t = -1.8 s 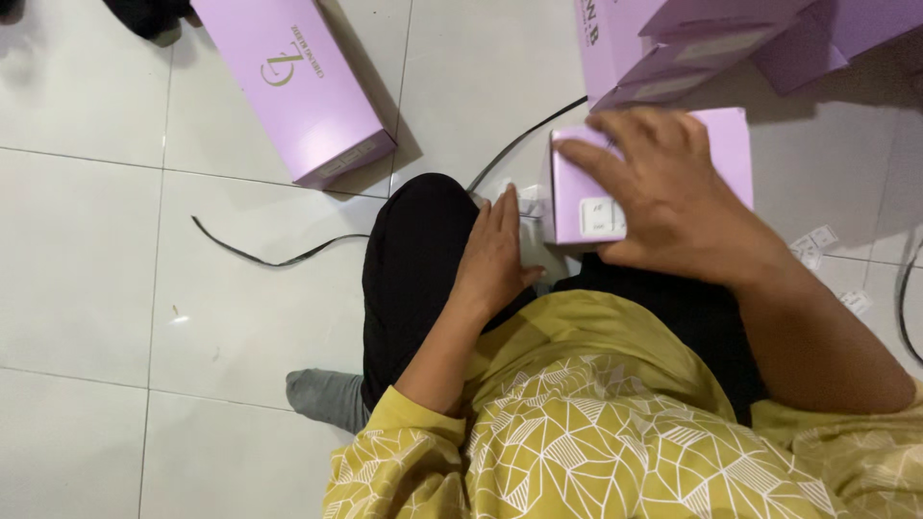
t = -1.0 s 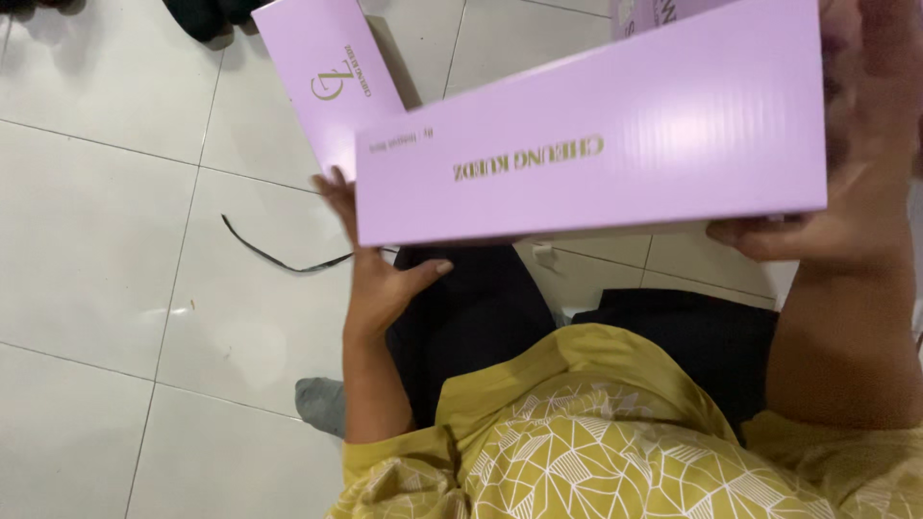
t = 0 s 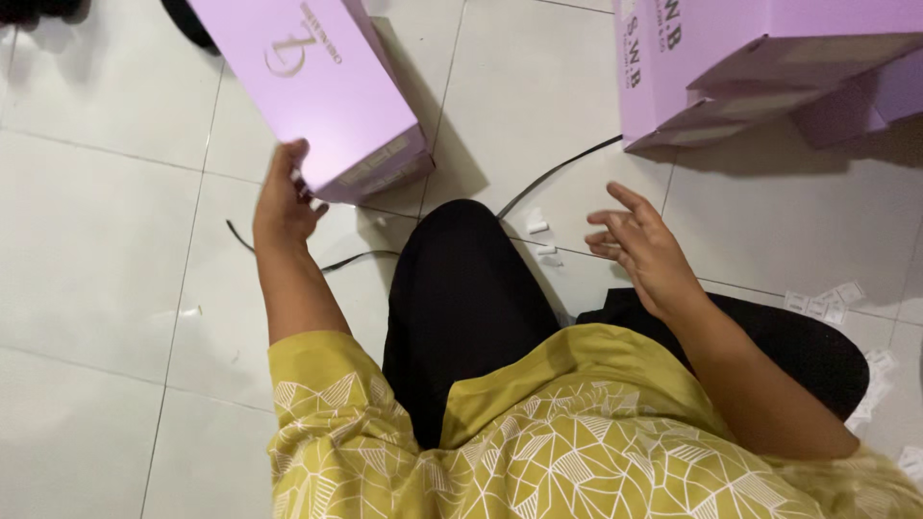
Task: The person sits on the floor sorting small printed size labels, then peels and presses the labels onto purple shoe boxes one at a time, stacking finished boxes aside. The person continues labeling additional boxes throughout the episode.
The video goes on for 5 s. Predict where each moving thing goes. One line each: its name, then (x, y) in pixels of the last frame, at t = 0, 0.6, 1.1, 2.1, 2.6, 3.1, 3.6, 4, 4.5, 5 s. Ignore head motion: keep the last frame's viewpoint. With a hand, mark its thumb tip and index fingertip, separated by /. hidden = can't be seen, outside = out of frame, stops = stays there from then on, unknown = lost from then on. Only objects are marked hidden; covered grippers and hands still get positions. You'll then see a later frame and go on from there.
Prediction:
purple shoe box: (317, 89) (330, 43) (410, 88) stops
purple shoe box: (800, 36) (800, 36) (758, 82) (736, 330) (795, 307) stops
white printed size label: hidden hidden hidden (800, 309) (807, 309) (898, 333) (883, 344) (868, 351) (838, 364) (824, 372)
left hand: (289, 130)/(305, 135) (305, 122)/(300, 123) (574, 228)/(501, 155) (652, 412)/(672, 335) (687, 316)/(694, 276) (832, 329)/(836, 279) (813, 339)/(811, 273) (815, 355)/(803, 273) (815, 375)/(812, 289) (814, 384)/(805, 311)
right hand: (613, 216)/(608, 190) (806, 117)/outside (753, 189)/(806, 132) (808, 313)/(845, 318) (835, 307)/(844, 313) outside (922, 355)/outside (912, 347)/outside (852, 397)/(873, 375) (837, 401)/(847, 402)

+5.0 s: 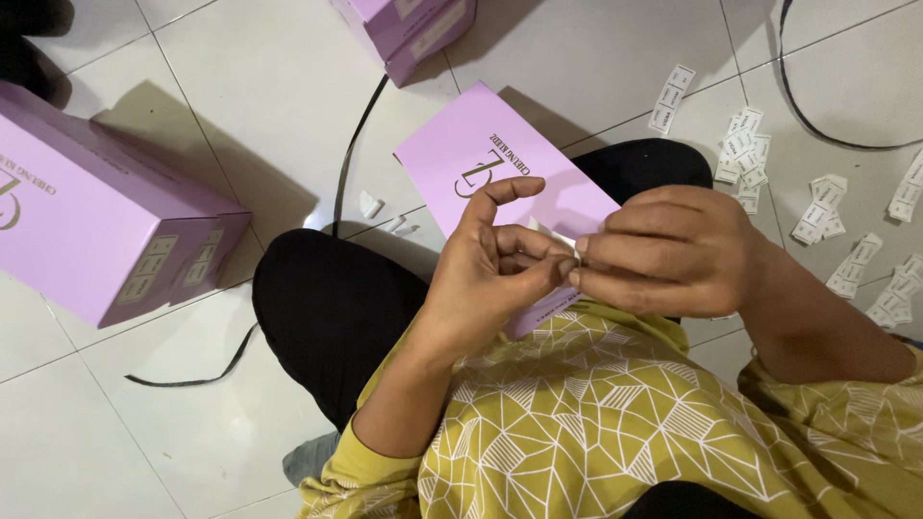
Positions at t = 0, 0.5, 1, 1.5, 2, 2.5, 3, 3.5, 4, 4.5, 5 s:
purple shoe box: (502, 187) (502, 187) (502, 187) (502, 187) (517, 206) (502, 200) (511, 166) (520, 156) (520, 156) (524, 147) (537, 151)
white printed size label: (562, 248) (578, 260) (579, 272) (574, 270) (686, 246) (701, 281) (559, 313) (519, 264) (517, 246) (523, 236) (540, 227)
left hand: (562, 266)/(535, 189) (568, 271)/(543, 193) (563, 272)/(543, 194) (530, 275)/(508, 200) (531, 207)/(584, 155) (576, 228)/(596, 181) (454, 222)/(385, 197) (487, 283)/(503, 252) (467, 248)/(471, 251) (454, 240)/(458, 247) (453, 246)/(457, 260)
right hand: (583, 271)/(576, 276) (594, 278)/(595, 279) (593, 273)/(582, 274) (629, 271)/(615, 260) (750, 236)/(756, 226) (753, 274)/(767, 263) (592, 294)/(588, 275) (567, 241)/(570, 227) (581, 237)/(587, 224) (589, 223)/(604, 215) (593, 197)/(610, 188)

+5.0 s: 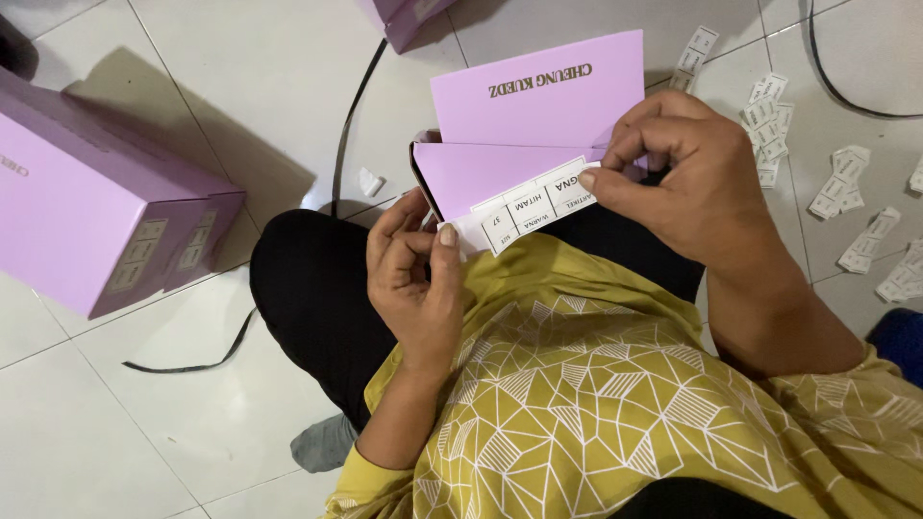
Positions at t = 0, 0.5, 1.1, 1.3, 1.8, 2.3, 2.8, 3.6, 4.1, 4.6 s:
purple shoe box: (534, 133) (536, 137) (536, 138) (536, 138) (536, 139) (533, 139) (534, 151) (547, 113) (556, 100) (560, 108)
white printed size label: (537, 211) (535, 214) (535, 211) (535, 211) (535, 213) (534, 208) (533, 215) (547, 175) (554, 160) (544, 179)
white label backing paper: hidden hidden hidden hidden hidden hidden hidden (441, 233) (439, 259) (451, 255)
left hand: (448, 231)/(452, 245) (446, 230)/(447, 251) (448, 227)/(449, 249) (448, 227)/(449, 249) (450, 230)/(447, 253) (431, 222)/(434, 243) (432, 221)/(434, 243) (407, 222)/(430, 197) (405, 222)/(430, 198) (417, 217)/(440, 218)
right hand: (590, 178)/(608, 169) (587, 185)/(605, 179) (584, 182)/(605, 173) (584, 180)/(603, 173) (581, 187)/(606, 181) (572, 202)/(607, 168) (583, 176)/(614, 150) (503, 231)/(525, 158) (501, 223)/(487, 185) (506, 234)/(489, 147)

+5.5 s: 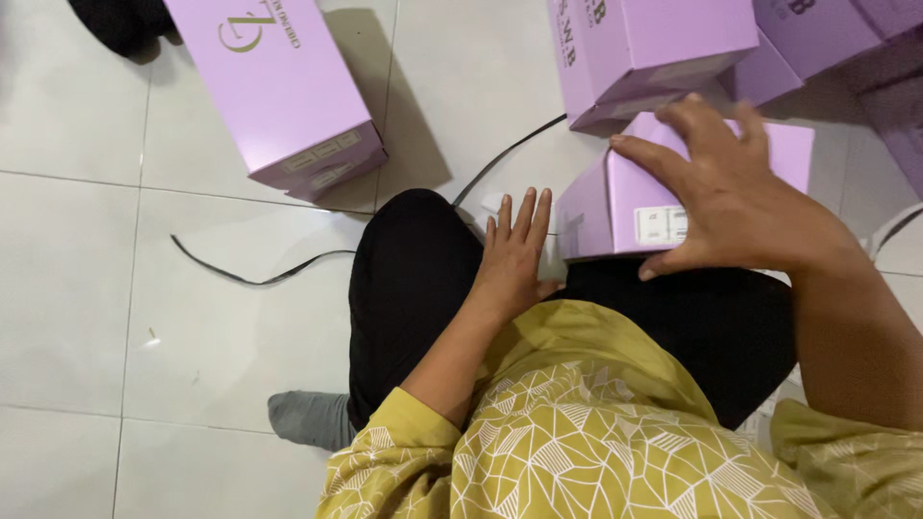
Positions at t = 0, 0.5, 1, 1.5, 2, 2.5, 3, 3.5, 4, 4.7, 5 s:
purple shoe box: (685, 187) (656, 155) (318, 93) outside (301, 20) stops
purple shoe box: (678, 43) (678, 43) (678, 43) (713, 15) outside (751, 261) (753, 217) (811, 193) (731, 194) (713, 183) (798, 171)
white printed size label: (666, 225) (548, 176) (431, 127) (315, 79) stops
white printed size label: hidden hidden hidden hidden hidden hidden (789, 261) (830, 224) (788, 256) (666, 293) (770, 226)
left hand: (556, 289)/(544, 195) (571, 296)/(540, 250) (231, 101)/(176, 63) outside (527, 171)/(448, 37) (620, 261)/(614, 175) (650, 192)/(606, 110) (684, 208)/(688, 103) (692, 160)/(702, 94) (564, 148)/(540, 153) (741, 194)/(667, 161)
right hand: (647, 277)/(623, 141) (754, 197)/(830, 107) (574, 194)/(575, 145) (682, 98)/(733, 9) (691, 148)/(743, 37) (876, 233)/(886, 209) (828, 249)/(843, 241) outside (891, 264)/(902, 241) (734, 264)/(745, 254) (833, 202)/(846, 191)

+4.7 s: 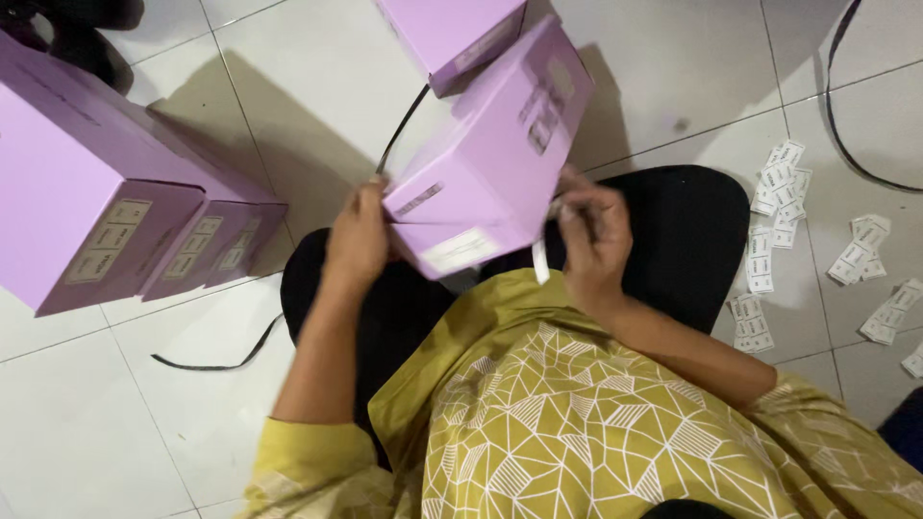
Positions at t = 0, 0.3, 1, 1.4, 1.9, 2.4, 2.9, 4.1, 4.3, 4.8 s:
purple shoe box: (490, 156) (525, 130) (557, 253) (501, 249) stops
white printed size label: (542, 248) (615, 140) (589, 174) (547, 183) (548, 185) (511, 211) (513, 221) (477, 268) (479, 255) (473, 281)
left hand: (367, 173)/(370, 173) (479, 179)/(443, 154) (516, 248)/(500, 188) (471, 220)/(470, 211) (473, 223)/(482, 216) (485, 233)/(491, 225) (506, 252)/(506, 246) (426, 299)/(458, 250) (434, 297)/(450, 244) (427, 309)/(431, 269)
right hand: (570, 206)/(574, 194) (626, 111)/(632, 96) (647, 157)/(662, 149) (597, 164)/(608, 154) (598, 162)/(610, 150) (527, 213)/(521, 196) (529, 244)/(514, 235) (516, 256)/(519, 246) (519, 244)/(525, 228) (526, 242)/(535, 227)

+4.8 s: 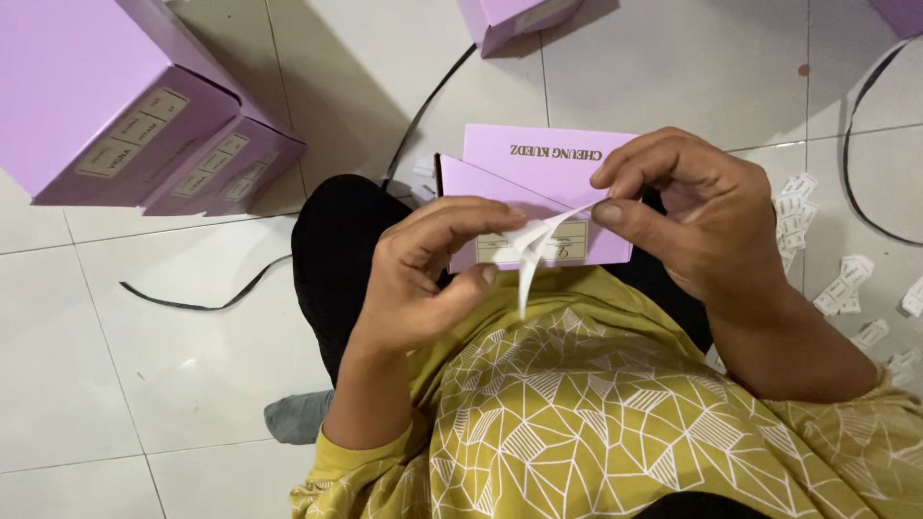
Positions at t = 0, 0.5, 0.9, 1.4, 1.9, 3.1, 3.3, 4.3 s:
purple shoe box: (541, 195) (544, 188) (546, 191) (547, 191) (550, 188) (552, 187) (553, 188) (565, 180)
white printed size label: (545, 242) (550, 232) (543, 255) (544, 245) (542, 243) (546, 239) (546, 241) (567, 229)
left hand: (491, 264)/(507, 222) (481, 236)/(477, 219) (459, 251)/(452, 227) (461, 244)/(456, 223) (459, 245)/(455, 227) (462, 241)/(460, 224) (462, 243)/(459, 225) (479, 244)/(478, 226)
right hand: (604, 213)/(618, 199) (613, 226)/(631, 220) (591, 253)/(611, 255) (595, 237)/(618, 244) (591, 238)/(612, 242) (592, 234)/(617, 237) (591, 236)/(618, 238) (622, 202)/(633, 173)

